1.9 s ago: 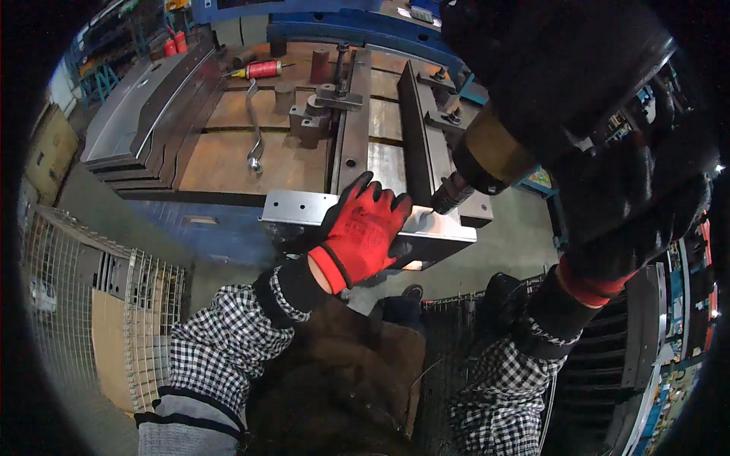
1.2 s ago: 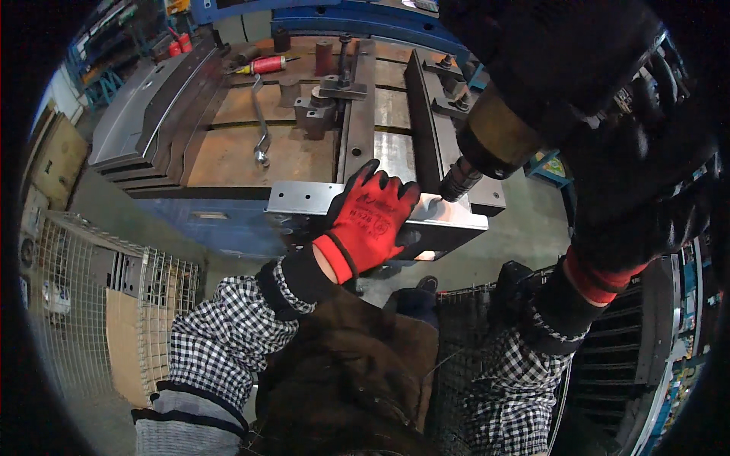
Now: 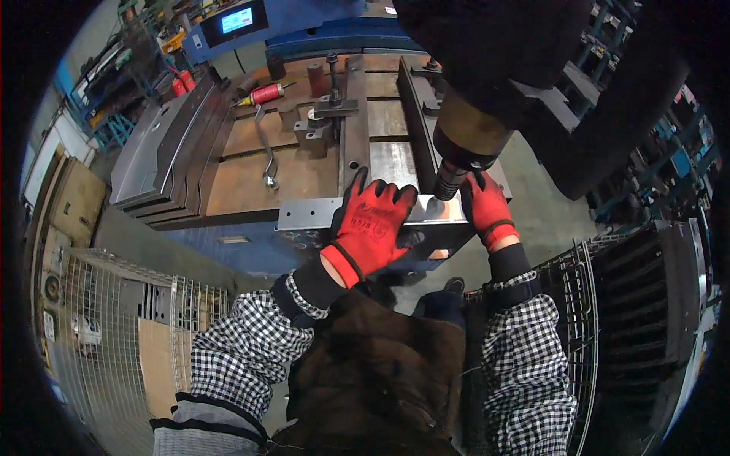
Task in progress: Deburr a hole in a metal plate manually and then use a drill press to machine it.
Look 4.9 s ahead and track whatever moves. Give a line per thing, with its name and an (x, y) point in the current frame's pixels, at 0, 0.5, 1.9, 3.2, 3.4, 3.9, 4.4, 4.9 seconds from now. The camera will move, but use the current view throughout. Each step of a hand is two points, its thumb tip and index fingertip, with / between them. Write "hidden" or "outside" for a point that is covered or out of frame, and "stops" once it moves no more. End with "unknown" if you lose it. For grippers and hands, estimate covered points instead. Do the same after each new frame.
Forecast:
black tapping machine head with brass collar: (493, 66) (493, 66) (493, 66) (493, 66) (493, 66) (493, 66) (514, 12) outside
right hand: (461, 174)/(466, 167) (460, 179)/(465, 167) (459, 180)/(467, 177) (462, 190)/(453, 169) (460, 187)/(456, 168) (483, 170)/(498, 155) (653, 124)/(641, 57) unknown

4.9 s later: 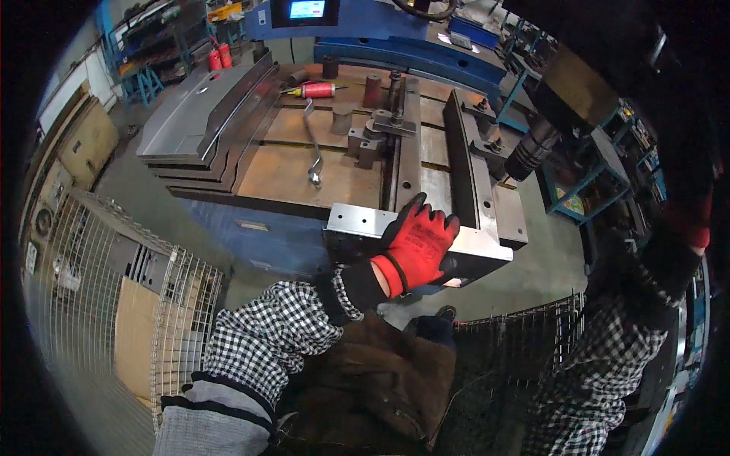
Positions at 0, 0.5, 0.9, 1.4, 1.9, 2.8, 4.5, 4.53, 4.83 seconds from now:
black tapping machine head with brass collar: (605, 43) (533, 3) (507, 40) (491, 44) (464, 49) (458, 56) (440, 51) stops
left hand: (441, 262)/(447, 221) (457, 268)/(463, 223) (463, 272)/(470, 225) (466, 263)/(472, 223) (466, 265)/(473, 222) (465, 266)/(472, 225) stops

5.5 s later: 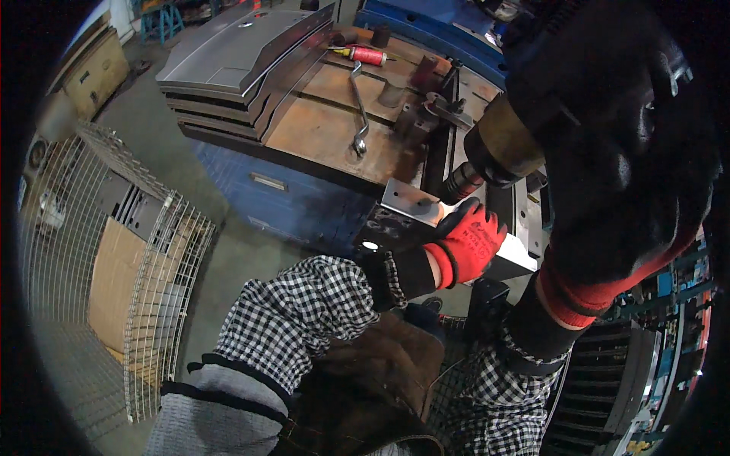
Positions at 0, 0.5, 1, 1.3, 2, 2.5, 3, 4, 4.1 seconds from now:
black tapping machine head with brass collar: (565, 84) (548, 94) stops
left hand: (476, 263)/(492, 226) (478, 268)/(491, 229) (477, 262)/(495, 200) (478, 263)/(501, 206) (376, 207)/(381, 196) (365, 202)/(359, 191) (374, 201)/(374, 192) (371, 198)/(363, 196) (371, 198)/(364, 196)
right hand: (562, 103)/(635, 72) (551, 179)/(578, 156) (480, 202)/(486, 193) (472, 199)/(475, 192) (471, 192)/(478, 194) (465, 201)/(472, 195) (466, 195)/(473, 194) stops

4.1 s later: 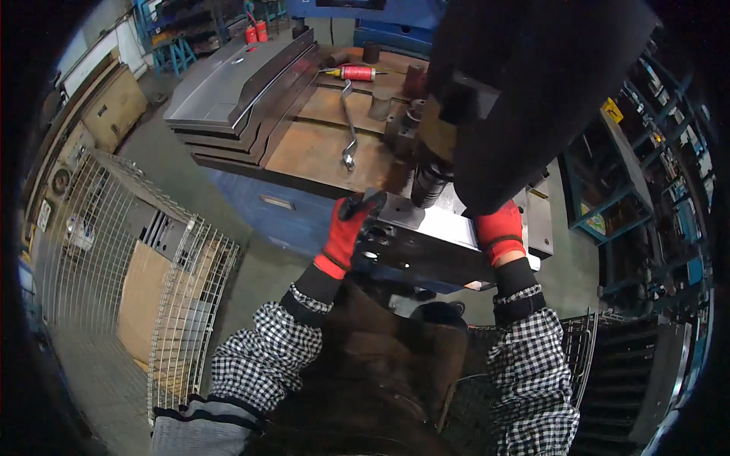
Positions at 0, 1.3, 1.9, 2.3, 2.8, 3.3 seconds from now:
black tapping machine head with brass collar: (476, 66) (476, 66) (523, 25) (540, 1) (545, 12) (461, 30)
left hand: (372, 210)/(365, 208) (380, 208)/(364, 196) (390, 209)/(380, 204) (388, 205)/(377, 198) (382, 206)/(367, 192) (360, 227)/(360, 201)
right hand: (466, 194)/(475, 190) (534, 174)/(550, 153) unknown

